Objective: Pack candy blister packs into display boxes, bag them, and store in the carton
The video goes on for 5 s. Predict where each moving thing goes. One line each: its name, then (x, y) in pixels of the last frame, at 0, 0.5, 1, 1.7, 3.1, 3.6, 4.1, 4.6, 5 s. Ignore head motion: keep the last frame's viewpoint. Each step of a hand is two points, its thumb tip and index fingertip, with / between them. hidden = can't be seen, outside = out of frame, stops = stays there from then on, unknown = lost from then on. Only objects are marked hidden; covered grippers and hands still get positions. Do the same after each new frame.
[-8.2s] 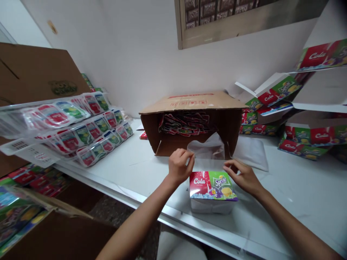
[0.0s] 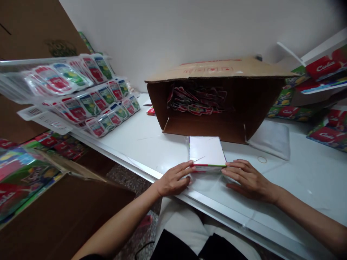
closed Cola/Sprite candy display box: (207, 154) (206, 155) (205, 161) (205, 162) (209, 166) (176, 176) (127, 191) outside outside
clear plastic bag: (207, 157) (206, 155) (204, 161) (205, 162) (207, 169) (173, 182) (119, 203) outside outside
left hand: (188, 183)/(192, 185) (185, 176)/(189, 177) (181, 166)/(186, 168) (186, 161)/(184, 170) (186, 161)/(193, 165) unknown
right hand: (232, 182)/(223, 176) (243, 183)/(239, 184) (235, 168)/(230, 170) (223, 163)/(224, 167) unknown

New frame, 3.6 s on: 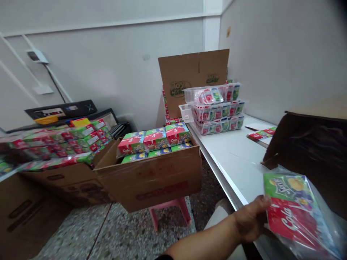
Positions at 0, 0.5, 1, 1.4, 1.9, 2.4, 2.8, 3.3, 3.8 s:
closed Cola/Sprite candy display box: (284, 209) (232, 176) (167, 130) (178, 139) (177, 139) (179, 138) (179, 142) (179, 143) (182, 143)
clear plastic bag: (283, 210) (232, 178) (168, 130) (178, 139) (176, 140) (178, 139) (179, 142) (179, 143) (182, 143)

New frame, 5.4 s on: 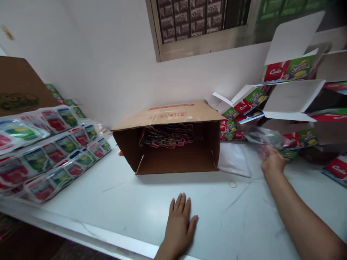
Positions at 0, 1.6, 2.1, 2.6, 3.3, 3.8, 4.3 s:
open Cola/Sprite display box with white interior: (245, 102) (247, 99) (239, 75) (185, 192) (141, 206) (132, 200) (132, 200)

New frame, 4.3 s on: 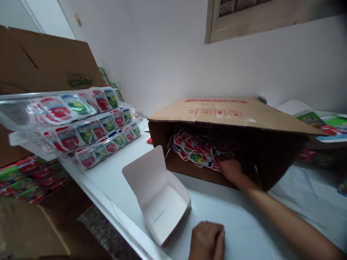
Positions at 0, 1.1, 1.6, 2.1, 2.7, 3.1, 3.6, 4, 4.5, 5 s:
stack of candy blister packs: hidden (222, 232) (230, 241) (226, 236) (232, 236) (230, 240) (233, 240) (235, 245) (233, 240) (234, 244)
right hand: (219, 162)/(217, 159) (229, 164)/(225, 162) (250, 220)/(235, 227) unknown

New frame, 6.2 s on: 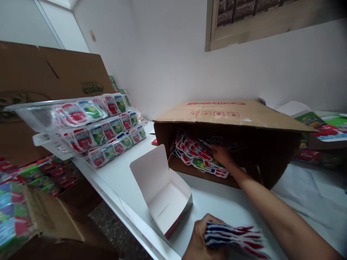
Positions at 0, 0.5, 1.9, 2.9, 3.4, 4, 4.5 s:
stack of candy blister packs: (234, 237) (234, 236) (237, 233) (227, 222) (233, 233) (233, 227) (234, 235)
left hand: (230, 252)/(225, 235) (228, 248)/(212, 209) (234, 252)/(214, 205) (222, 242)/(216, 213) (225, 254)/(219, 225) (225, 251)/(203, 197) (227, 259)/(220, 228)
right hand: (210, 149)/(209, 149) (249, 231)/(241, 236) outside/(249, 210) (251, 245)/(233, 219) (204, 162)/(201, 158) (236, 219)/(235, 223) (196, 158)/(193, 150)

